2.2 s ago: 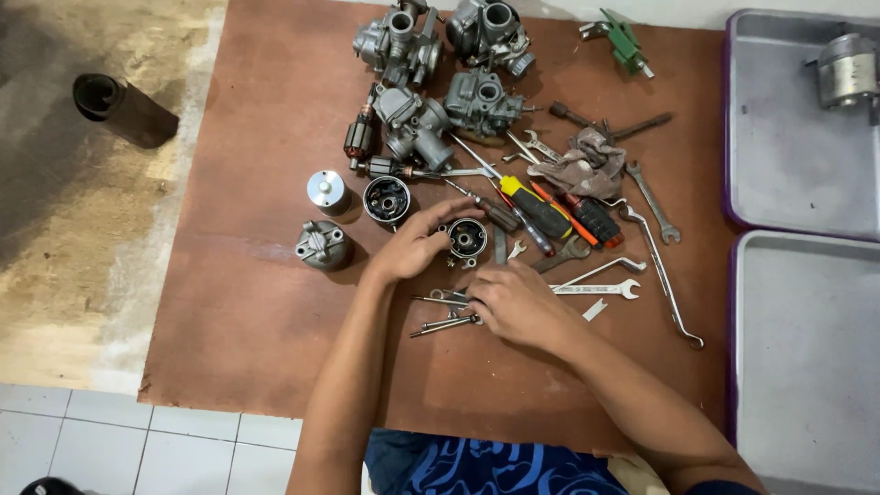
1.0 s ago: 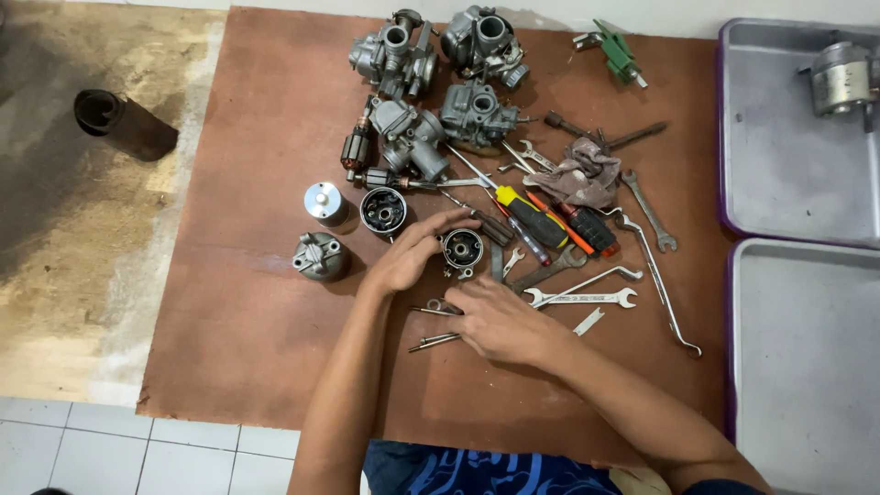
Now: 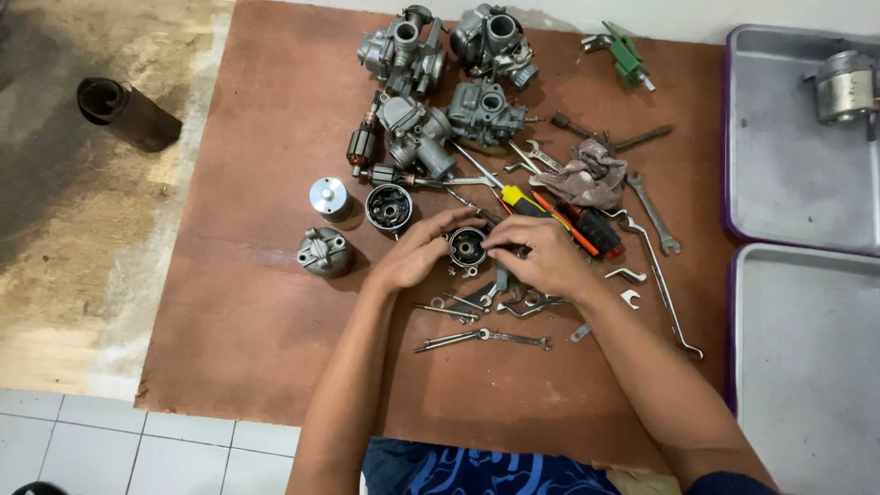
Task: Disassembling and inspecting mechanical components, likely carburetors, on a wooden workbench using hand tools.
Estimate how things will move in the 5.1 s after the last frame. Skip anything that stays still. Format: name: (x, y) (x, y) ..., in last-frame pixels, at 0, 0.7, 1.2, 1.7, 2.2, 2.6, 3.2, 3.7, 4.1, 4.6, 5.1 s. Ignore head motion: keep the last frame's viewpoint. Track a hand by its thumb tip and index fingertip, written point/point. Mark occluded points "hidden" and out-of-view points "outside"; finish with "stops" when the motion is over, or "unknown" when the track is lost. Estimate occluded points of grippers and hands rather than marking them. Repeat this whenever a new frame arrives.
tiny metal screw: (481, 247) (473, 243) (468, 239) (464, 235) (459, 231) hidden hidden hidden hidden hidden hidden
left hand: (446, 252)/(479, 208) (445, 253)/(476, 211) (446, 254)/(475, 215) (448, 252)/(476, 218) (451, 263)/(474, 213) (452, 265)/(470, 213) (456, 267)/(474, 221) (452, 266)/(471, 226) (453, 265)/(468, 225) (454, 266)/(471, 218) (456, 268)/(470, 217)
right hand: (492, 254)/(483, 248) (488, 247)/(481, 243) (469, 238)/(463, 246) (466, 234)/(466, 241) (475, 235)/(467, 235) (470, 241)/(460, 241) (461, 238)/(461, 239) (456, 236)/(462, 242) (453, 239)/(463, 244) stops

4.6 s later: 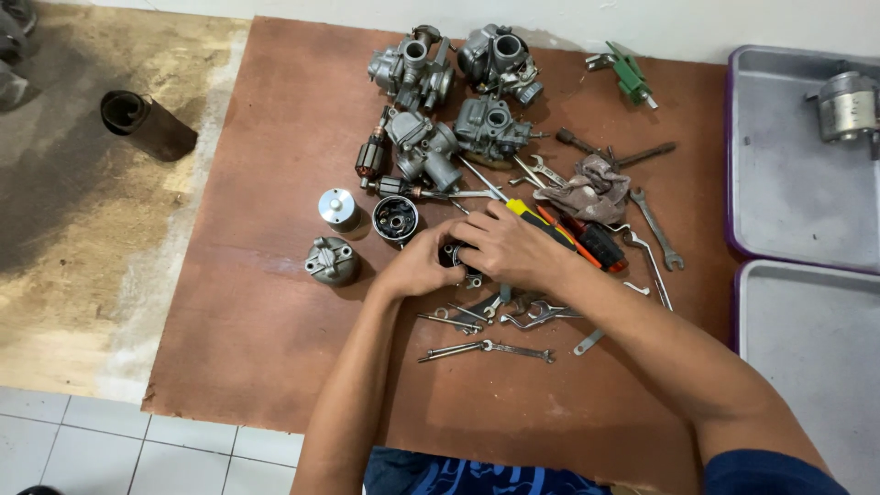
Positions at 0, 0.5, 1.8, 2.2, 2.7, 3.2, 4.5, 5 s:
right hand: (458, 248)/(471, 254) (459, 249)/(475, 254) (478, 246)/(471, 247) (466, 248)/(469, 253) (458, 251)/(470, 252) (503, 249)/(511, 258) (462, 251)/(465, 256) (457, 258)/(462, 258)

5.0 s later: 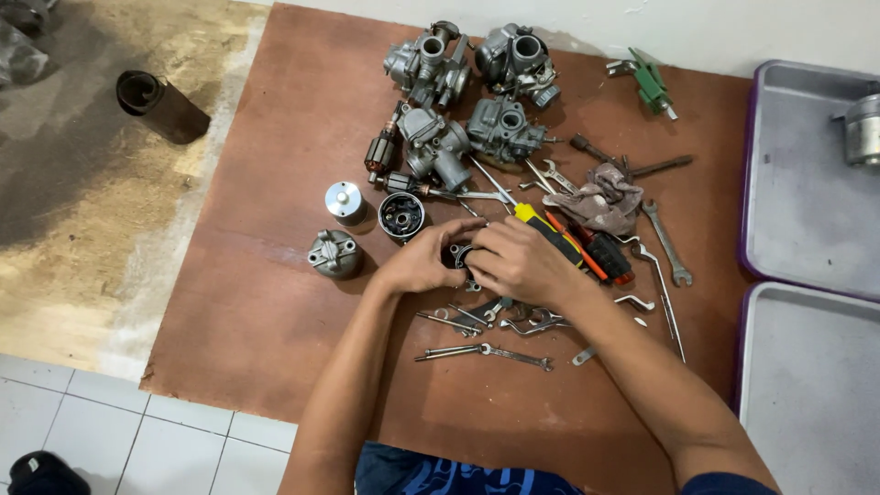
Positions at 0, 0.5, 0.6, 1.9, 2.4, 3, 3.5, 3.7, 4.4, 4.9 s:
left hand: (462, 279)/(485, 220) (463, 278)/(484, 220) (464, 278)/(483, 221) (467, 275)/(485, 225) (464, 276)/(484, 231) (464, 284)/(484, 238) (466, 287)/(487, 228) (462, 285)/(484, 223) (465, 288)/(485, 232) (464, 287)/(484, 230)
right hand: (468, 258)/(472, 259) (489, 255)/(480, 253) (481, 257)/(476, 256) (465, 246)/(482, 254) (470, 247)/(480, 254) (470, 247)/(480, 256) (467, 247)/(481, 254) (470, 246)/(480, 253) (472, 252)/(477, 254) (480, 250)/(478, 246)

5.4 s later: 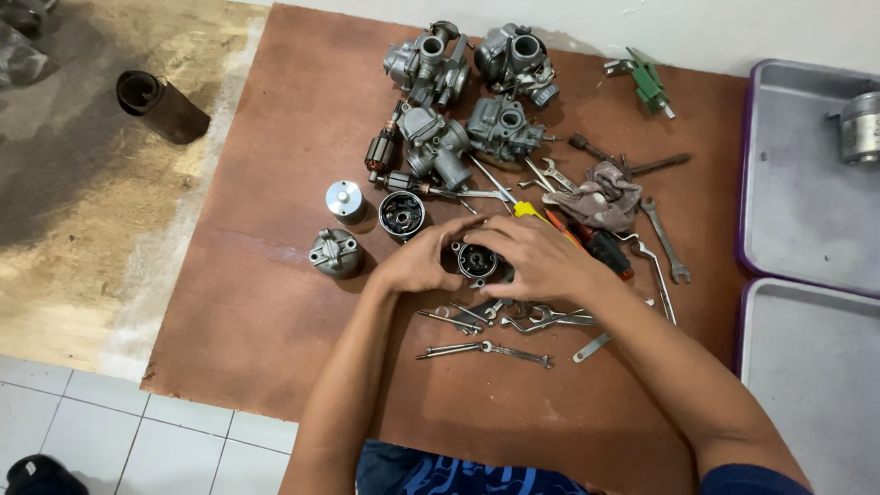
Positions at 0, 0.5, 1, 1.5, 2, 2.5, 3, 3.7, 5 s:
round metal motor end cap with mounting ears: (476, 260) (476, 262) (465, 276) (459, 276) (453, 272) (449, 274) stops
large screwdriver with red and black handle: (590, 235) (590, 235) (590, 235) (590, 235) (590, 235) (590, 235) (590, 235) (590, 235) (583, 216)
left hand: (460, 286)/(482, 218) (459, 290)/(482, 218) (460, 299)/(482, 224) (459, 305)/(487, 230) (448, 299)/(479, 254) (447, 312)/(472, 225) (469, 277)/(475, 232) (478, 256)/(484, 257) (476, 255)/(482, 253)
right hand: (483, 288)/(469, 239) (481, 281)/(465, 242) (471, 296)/(458, 259) (565, 220)/(573, 206) (506, 254)/(506, 243) (477, 264)/(480, 259) (482, 252)/(483, 249) (507, 237)/(502, 238) (575, 220)/(594, 210)

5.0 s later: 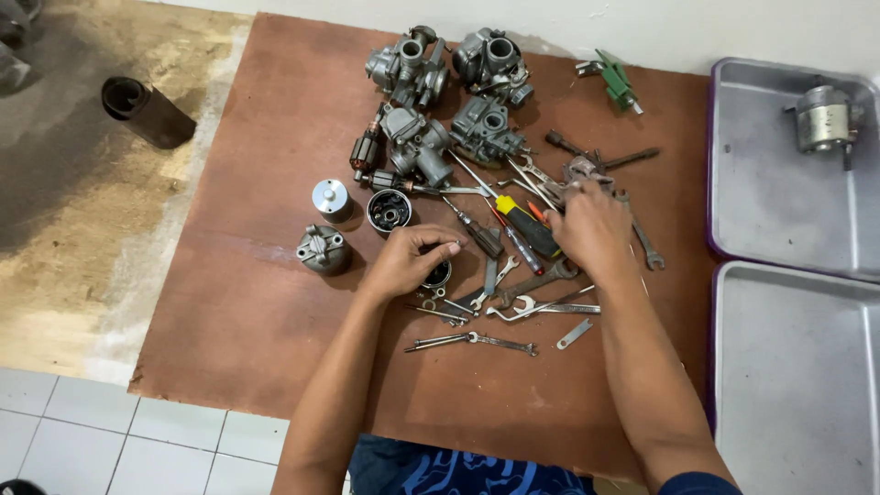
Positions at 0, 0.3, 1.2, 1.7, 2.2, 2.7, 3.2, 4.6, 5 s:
large screwdriver with red and black handle: (554, 206) (552, 205) (580, 223) (577, 226) (531, 223) (580, 175) (618, 132) (607, 129) (609, 127)
tiny metal screw: (461, 243) (461, 242) (449, 226) (440, 216) (440, 218) (439, 216) (438, 216) (441, 221) (439, 226)
left hand: (457, 250)/(463, 248) (457, 250)/(463, 247) (445, 231)/(451, 228) (435, 219)/(444, 215) (435, 220)/(444, 216) (434, 219)/(442, 215) (435, 220)/(441, 216) (439, 227)/(446, 222) (448, 234)/(446, 212)
right hand: (553, 216)/(570, 207) (552, 215)/(565, 210) (591, 245)/(606, 247) (581, 223)/(556, 179) (534, 227)/(526, 192) (560, 161)/(553, 153) (597, 135)/(579, 129) (565, 142)/(553, 140) (574, 139)/(559, 137)

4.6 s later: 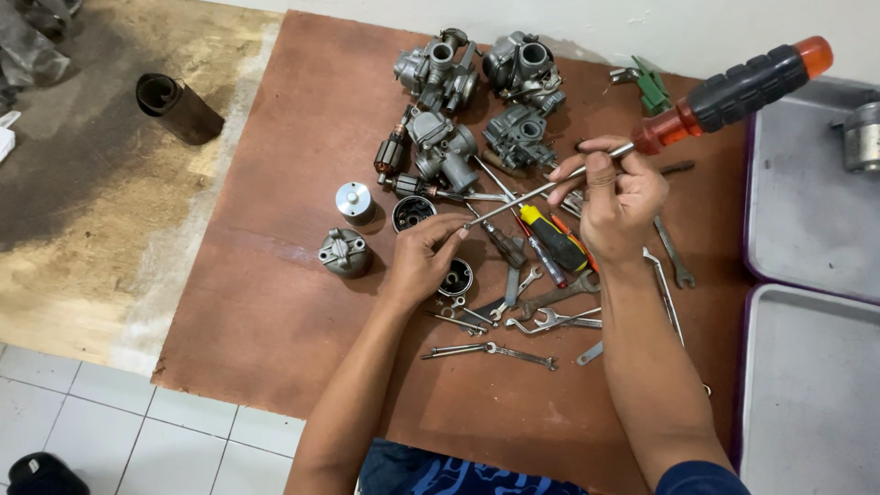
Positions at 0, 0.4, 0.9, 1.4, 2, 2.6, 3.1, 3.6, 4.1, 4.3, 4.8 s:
large screwdriver with red and black handle: (649, 140) (651, 138) (579, 176) (551, 189) (478, 265) (441, 255) (478, 228) (497, 213) (486, 230) (484, 233) (465, 238)
left hand: (464, 231)/(471, 227) (472, 239)/(471, 217) (403, 206)/(447, 200) (400, 207)/(446, 202) (408, 208)/(450, 205) (423, 210)/(461, 206) (441, 233)/(464, 248) (448, 264)/(461, 268) (434, 275)/(457, 275) (433, 277)/(453, 275) (444, 271)/(448, 274)
right hand: (602, 152)/(588, 148) (610, 149)/(594, 145) (527, 195)/(517, 196) (503, 210)/(492, 210) (443, 279)/(448, 281) (438, 257)/(443, 277) (442, 246)/(449, 263) (455, 243)/(452, 252) (451, 250)/(443, 243) (451, 254)/(445, 247) (445, 264)/(437, 262)

